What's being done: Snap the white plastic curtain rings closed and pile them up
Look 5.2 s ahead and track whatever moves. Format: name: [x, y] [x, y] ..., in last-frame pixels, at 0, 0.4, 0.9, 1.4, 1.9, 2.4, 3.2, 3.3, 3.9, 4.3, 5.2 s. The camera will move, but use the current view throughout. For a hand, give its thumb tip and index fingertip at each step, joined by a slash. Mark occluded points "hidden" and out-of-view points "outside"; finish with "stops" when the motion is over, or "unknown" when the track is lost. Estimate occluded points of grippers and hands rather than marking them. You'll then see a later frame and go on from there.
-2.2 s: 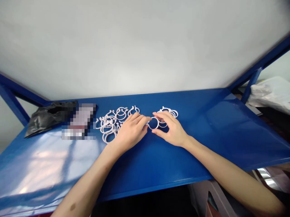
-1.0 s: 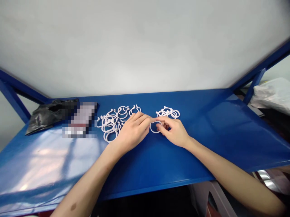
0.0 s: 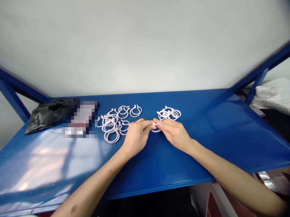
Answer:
white plastic curtain ring: [156, 127] [158, 123] [174, 110] hidden hidden hidden hidden hidden hidden hidden hidden
white plastic curtain ring: [135, 112] [135, 112] [136, 112] [150, 120] [155, 122] [155, 127] [170, 115] hidden hidden hidden hidden
white plastic curtain ring: [137, 110] [137, 110] [137, 110] [137, 110] [137, 110] [137, 110] [137, 110] [136, 112] [155, 119] [154, 124] [171, 113]
left hand: [152, 124]/[158, 126] [152, 122]/[153, 122] [139, 117]/[139, 120] [157, 127]/[155, 130] [153, 121]/[153, 117] [153, 125]/[155, 129] [137, 116]/[136, 115] [138, 116]/[137, 117] [156, 124]/[156, 124] [152, 120]/[153, 125] [127, 114]/[126, 116]
right hand: [160, 127]/[152, 119] [163, 122]/[154, 115] [176, 105]/[173, 103] [159, 123]/[156, 120] [160, 121]/[159, 119] [159, 126]/[157, 129] [169, 112]/[167, 111] [168, 113]/[166, 111] [161, 122]/[159, 113] [160, 126]/[154, 120] [170, 110]/[170, 109]

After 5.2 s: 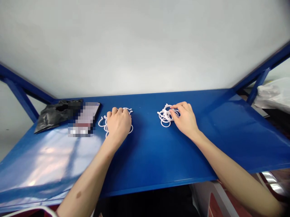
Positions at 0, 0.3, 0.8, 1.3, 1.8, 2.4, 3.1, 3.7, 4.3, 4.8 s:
white plastic curtain ring: [126, 112] [129, 109] [156, 119] [157, 123] [158, 126] [172, 113] hidden hidden hidden hidden
white plastic curtain ring: [127, 110] [127, 110] [127, 110] [127, 110] [127, 110] [129, 112] [157, 120] [158, 125] [169, 121] hidden
white plastic curtain ring: hidden hidden [126, 126] [126, 126] [126, 126] [126, 126] [126, 126] [126, 126] [129, 127] [145, 122]
left hand: [129, 115]/[128, 117] [132, 112]/[133, 114] [158, 125]/[158, 126] [155, 123]/[155, 126] [156, 125]/[155, 128] [133, 115]/[133, 111] [154, 120]/[157, 118] [155, 123]/[159, 125] [129, 122]/[134, 121] [141, 118]/[139, 118]
right hand: [171, 110]/[171, 109] [170, 112]/[168, 111] [161, 121]/[161, 122] [160, 123]/[158, 124] [161, 125]/[157, 127] [170, 110]/[169, 110] [161, 122]/[158, 118] [160, 127]/[156, 126] [166, 116]/[161, 116] [165, 117]/[161, 116]

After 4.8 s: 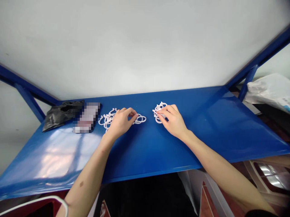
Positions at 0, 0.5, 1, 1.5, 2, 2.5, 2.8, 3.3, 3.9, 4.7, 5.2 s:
white plastic curtain ring: [140, 119] [144, 129] [152, 124] [149, 123] [148, 123] [163, 111] hidden hidden hidden hidden hidden
white plastic curtain ring: [135, 119] [143, 122] [137, 114] [132, 119] [132, 119] [132, 119] [132, 119] [148, 125] [149, 120] [151, 122] [172, 110]
left hand: [137, 115]/[136, 116] [145, 118]/[143, 120] [136, 109]/[136, 111] [150, 120]/[152, 121] [148, 119]/[148, 122] [136, 116]/[141, 114] [132, 117]/[134, 115] [149, 119]/[149, 121] [148, 116]/[150, 118] [151, 121]/[150, 123] [120, 112]/[119, 109]
right hand: [158, 114]/[155, 113] [145, 134]/[146, 127] [150, 125]/[147, 116] [152, 122]/[150, 118] [153, 122]/[153, 123] [166, 107]/[164, 106] [167, 106]/[167, 103] [152, 122]/[151, 119] [155, 121]/[151, 117] [154, 120]/[151, 119] [169, 104]/[170, 106]

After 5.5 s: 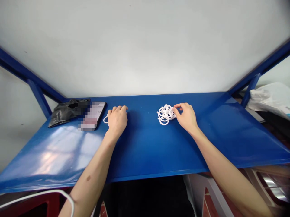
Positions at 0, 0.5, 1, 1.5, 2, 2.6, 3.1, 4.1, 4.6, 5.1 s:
white plastic curtain ring: [178, 114] [180, 117] [182, 120] stops
white plastic curtain ring: [122, 112] [140, 113] [153, 123] [154, 123] [154, 126] [170, 114] hidden hidden hidden hidden
white plastic curtain ring: hidden hidden hidden hidden hidden [113, 119] [114, 111] [154, 124] [152, 126] [151, 130]
left hand: [125, 112]/[128, 110] [142, 110]/[141, 108] [151, 119]/[151, 117] [154, 119]/[154, 121] [153, 123]/[156, 125] [120, 125]/[115, 125] [117, 116]/[115, 118] [151, 124]/[152, 121] [152, 125]/[152, 125] [150, 129]/[155, 130]
right hand: [174, 108]/[174, 108] [170, 110]/[169, 109] [156, 125]/[155, 122] [157, 123]/[156, 123] [157, 126]/[155, 128] [171, 110]/[170, 110] [172, 111]/[171, 110] [160, 125]/[157, 123] [157, 128]/[153, 123] [157, 131]/[150, 126]

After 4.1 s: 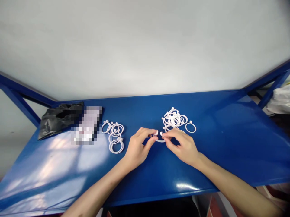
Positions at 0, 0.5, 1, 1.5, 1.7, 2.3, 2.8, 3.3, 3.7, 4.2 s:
white plastic curtain ring: [159, 137] [158, 139] [156, 145] [179, 121] hidden hidden hidden hidden hidden hidden
white plastic curtain ring: hidden hidden hidden hidden hidden [132, 128] [153, 145] [155, 141] [157, 142] [182, 123]
left hand: [156, 137]/[157, 133] [156, 138]/[157, 137] [155, 142]/[160, 143] [124, 126]/[131, 123] [115, 129]/[124, 125] [129, 123]/[134, 120] [152, 138]/[157, 138] [155, 140]/[158, 140] [157, 143]/[160, 140] [121, 128]/[126, 122]
right hand: [166, 137]/[163, 136] [162, 140]/[159, 137] [163, 146]/[156, 145] [181, 121]/[177, 119] [180, 123]/[178, 122] [168, 136]/[162, 131] [157, 147]/[155, 141] [161, 141]/[158, 142] [161, 143]/[158, 144] [183, 121]/[183, 122]

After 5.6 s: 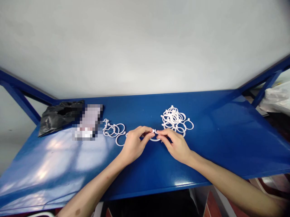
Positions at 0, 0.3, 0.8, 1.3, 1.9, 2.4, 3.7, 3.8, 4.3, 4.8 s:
white plastic curtain ring: [155, 136] [156, 139] [179, 118] hidden hidden hidden hidden hidden hidden hidden
white plastic curtain ring: [121, 139] [121, 139] [121, 139] [139, 135] [157, 141] [156, 140] [173, 123] hidden hidden hidden
white plastic curtain ring: hidden hidden hidden hidden [120, 127] [120, 127] [126, 128] [131, 132] [148, 146] [156, 134]
white plastic curtain ring: hidden hidden hidden hidden [115, 129] [115, 129] [122, 126] [128, 127] [149, 139] [140, 129]
left hand: [153, 133]/[154, 133] [152, 136]/[156, 141] [126, 132]/[133, 127] [137, 127]/[140, 125] [153, 136]/[155, 132] [152, 136]/[155, 138] [122, 121]/[123, 122] [127, 123]/[128, 124] [152, 133]/[153, 135] [142, 123]/[144, 123]
right hand: [159, 136]/[156, 134] [161, 139]/[156, 141] [182, 115]/[178, 113] [177, 119]/[174, 116] [158, 138]/[156, 136] [160, 140]/[158, 141] [173, 123]/[171, 121] [167, 129]/[164, 127] [149, 154]/[156, 142] [161, 136]/[157, 131]

